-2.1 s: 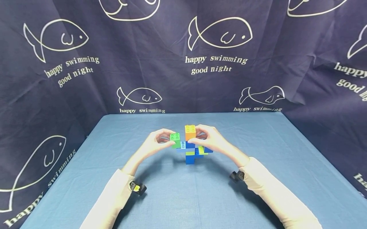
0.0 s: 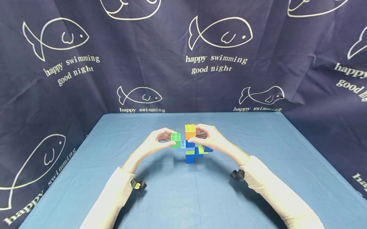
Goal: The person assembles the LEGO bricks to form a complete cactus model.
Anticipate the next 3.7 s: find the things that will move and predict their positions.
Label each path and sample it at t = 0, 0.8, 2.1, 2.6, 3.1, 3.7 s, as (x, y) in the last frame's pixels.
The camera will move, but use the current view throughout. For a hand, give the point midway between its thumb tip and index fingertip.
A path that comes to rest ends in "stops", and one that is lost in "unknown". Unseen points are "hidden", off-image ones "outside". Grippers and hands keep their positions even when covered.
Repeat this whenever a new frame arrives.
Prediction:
multicolored LEGO cactus model: (190, 145) (190, 142) (189, 137) (189, 138) (189, 140) (190, 141)
left hand: (179, 139) (179, 134) (180, 130) (180, 132) (180, 135) (182, 135)
right hand: (193, 138) (203, 138) (206, 138) stops

